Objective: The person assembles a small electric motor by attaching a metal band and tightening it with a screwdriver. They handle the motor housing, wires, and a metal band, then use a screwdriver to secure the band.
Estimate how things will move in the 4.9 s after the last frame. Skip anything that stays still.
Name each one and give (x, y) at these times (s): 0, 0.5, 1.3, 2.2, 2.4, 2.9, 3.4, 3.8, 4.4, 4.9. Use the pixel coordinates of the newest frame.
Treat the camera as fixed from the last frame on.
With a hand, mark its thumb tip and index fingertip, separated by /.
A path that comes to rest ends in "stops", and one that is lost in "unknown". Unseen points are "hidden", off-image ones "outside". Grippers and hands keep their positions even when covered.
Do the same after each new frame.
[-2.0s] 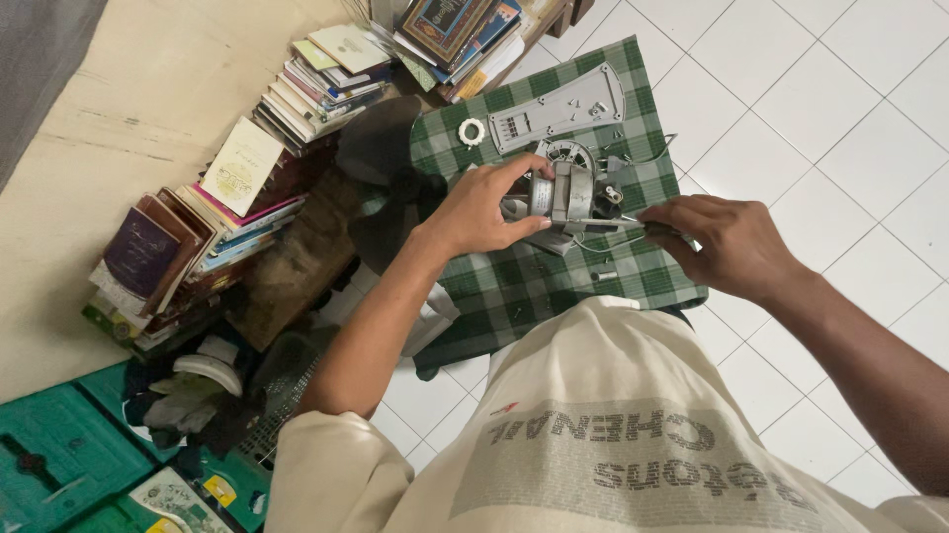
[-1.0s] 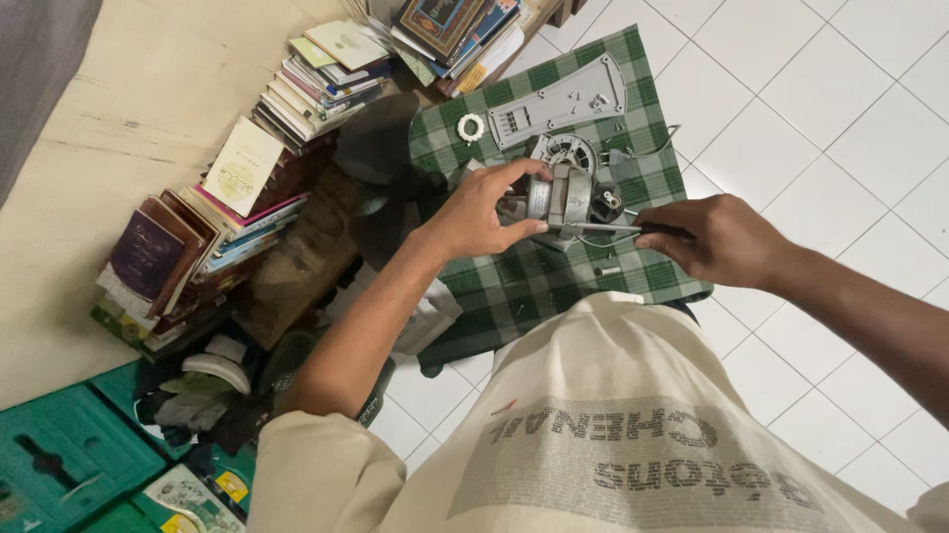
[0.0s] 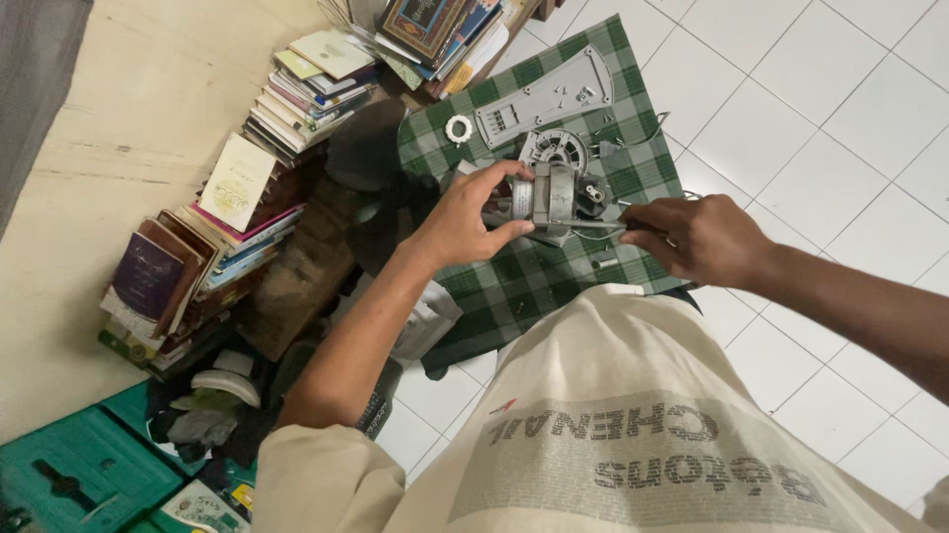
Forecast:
silver electric fan motor: (550, 200) (550, 201) (530, 194) (560, 193) (558, 186) (563, 165) (555, 174) (558, 178) (561, 197) (539, 190)
dark-handled screwdriver: (629, 225) (629, 224) (673, 241) (691, 254) stops
thin metal bolt: hidden hidden hidden hidden hidden hidden hidden (687, 181) (636, 195) (579, 210)
left hand: (528, 231)/(528, 176) (526, 232)/(527, 179) (529, 236)/(500, 160) (563, 232)/(524, 157) (565, 230)/(528, 155) (572, 210)/(535, 140) (565, 215)/(523, 149) (570, 216)/(526, 153) (562, 226)/(556, 184) (569, 222)/(557, 199)
right hand: (626, 242)/(630, 223) (629, 247)/(628, 229) (677, 251)/(678, 243) (569, 308)/(564, 302) (565, 307)/(556, 298) (581, 293)/(585, 279) (624, 241)/(627, 232) (688, 187)/(684, 170) (623, 203)/(611, 165) (592, 212)/(568, 157)

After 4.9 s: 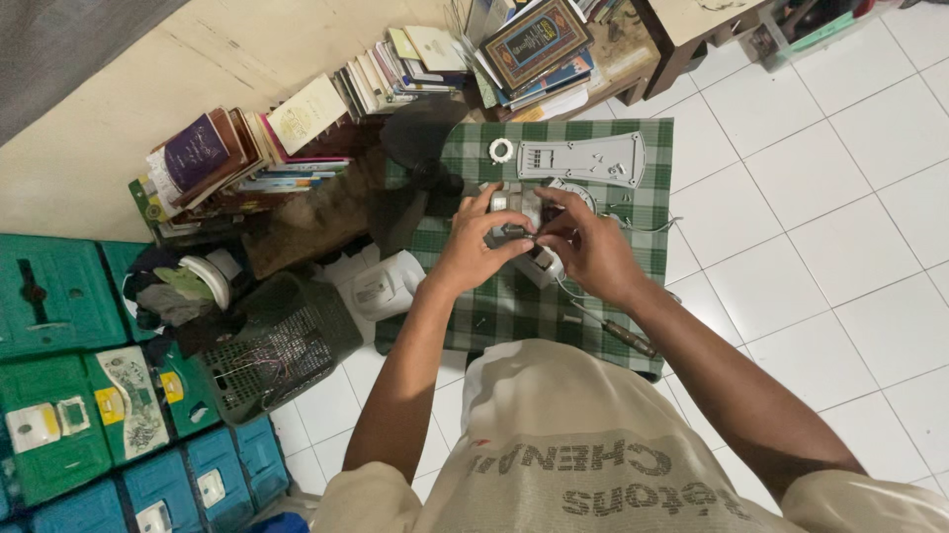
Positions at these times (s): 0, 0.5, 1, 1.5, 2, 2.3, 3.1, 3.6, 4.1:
right hand: (542, 244)/(542, 191) (545, 237)/(545, 253) (542, 245)/(545, 243) (547, 241)/(547, 251) (540, 246)/(545, 246) (546, 240)/(546, 251) (536, 252)/(541, 258) stops

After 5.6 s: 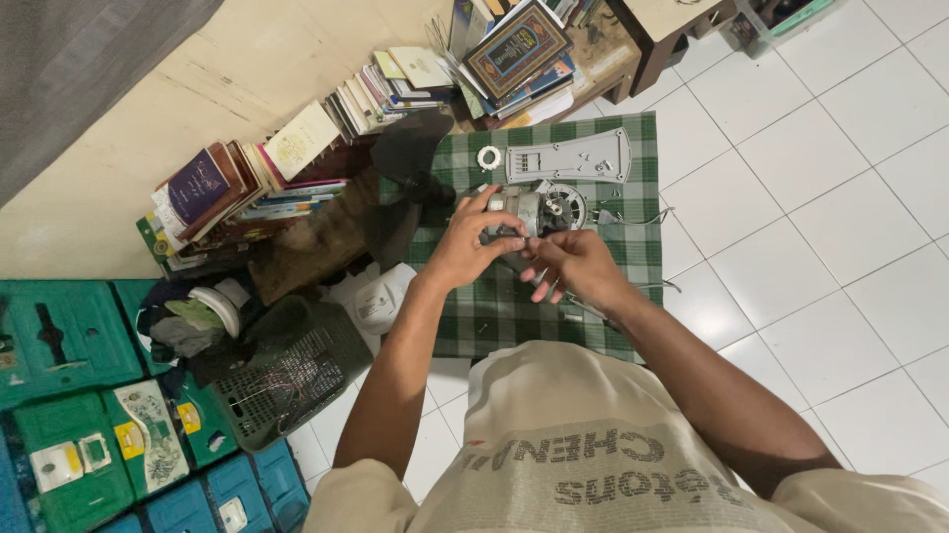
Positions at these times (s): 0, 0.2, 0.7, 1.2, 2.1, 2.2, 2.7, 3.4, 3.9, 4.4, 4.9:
silver electric fan motor: (519, 213) (519, 212) (531, 226) (544, 236) (544, 234) (546, 236) (543, 235) (541, 235) (537, 232) (533, 230) (528, 233)
thin metal bolt: (526, 244) (528, 243) (568, 205) (559, 203) (545, 200) (545, 205) (545, 205) (544, 205) (541, 202) hidden hidden
left hand: (520, 247)/(520, 231) (520, 248)/(520, 231) (529, 261)/(531, 245) (543, 269)/(545, 255) (543, 267)/(546, 253) (543, 267)/(546, 253) (542, 267)/(547, 253) (542, 267)/(547, 254) (543, 265)/(547, 253) (543, 264)/(544, 250) (515, 214)/(507, 203)
right hand: (536, 247)/(530, 259) (531, 255)/(538, 256) (580, 212)/(583, 207) (567, 210)/(564, 209) (549, 209)/(554, 204) (551, 211)/(557, 205) (549, 205)/(556, 203) (552, 207)/(555, 207) (555, 213)/(552, 205) (546, 267)/(541, 203) (547, 268)/(539, 204)

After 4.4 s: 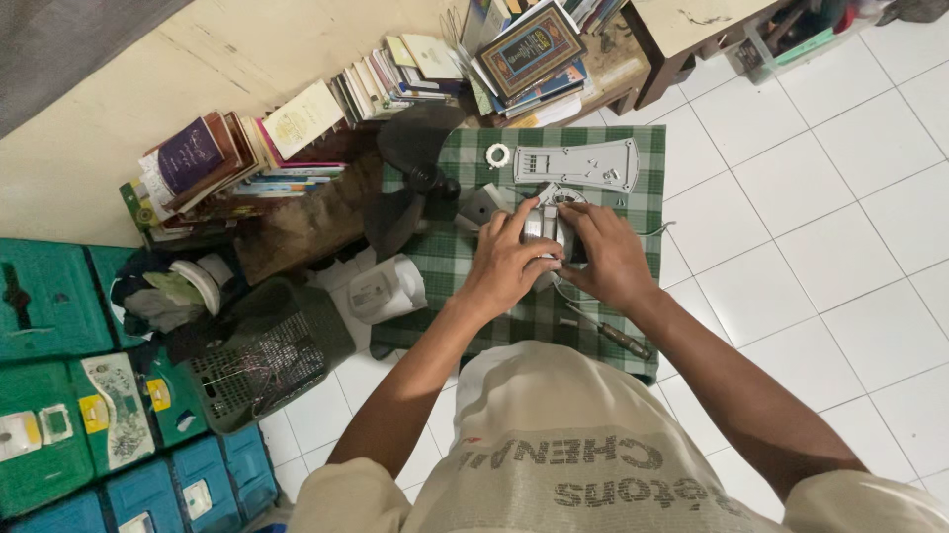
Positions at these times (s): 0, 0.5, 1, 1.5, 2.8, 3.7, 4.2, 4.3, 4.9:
left hand: (554, 267)/(557, 253) (532, 214)/(524, 203) (535, 206)/(527, 201) (533, 203)/(520, 201) (530, 210)/(531, 203) stops

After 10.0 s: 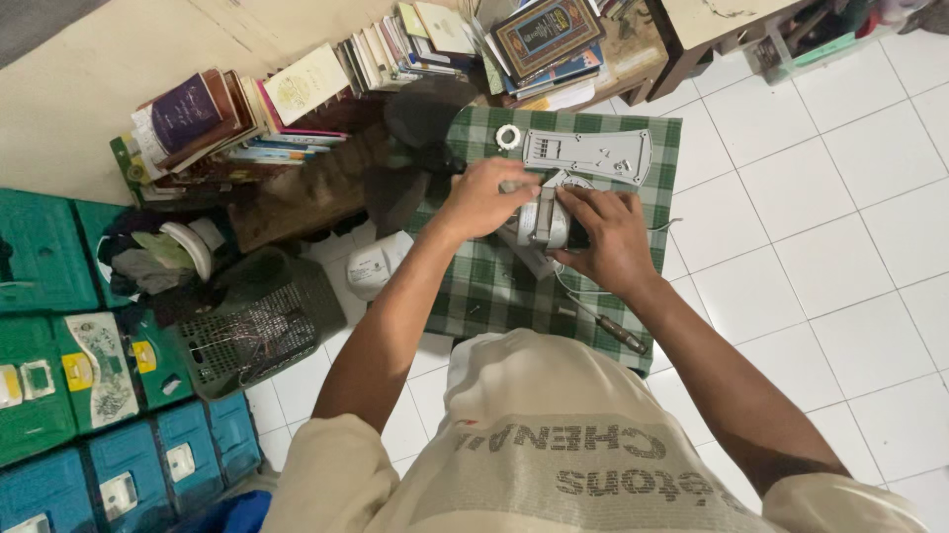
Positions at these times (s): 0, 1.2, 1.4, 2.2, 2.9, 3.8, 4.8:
dark-handled screwdriver: (607, 324) (607, 324) (607, 324) (612, 327) (617, 330) (650, 212) (660, 239)
left hand: (532, 190)/(528, 176) (539, 194)/(534, 190) (536, 195)/(531, 193) (558, 263)/(542, 186) (557, 251)/(542, 186) (564, 251)/(548, 185) (555, 238)/(541, 172)
right hand: (559, 262)/(560, 193) (558, 263)/(561, 196) (560, 262)/(562, 195) (560, 258)/(561, 186) (618, 342)/(620, 320) (656, 226)/(650, 199) (661, 255)/(664, 229)

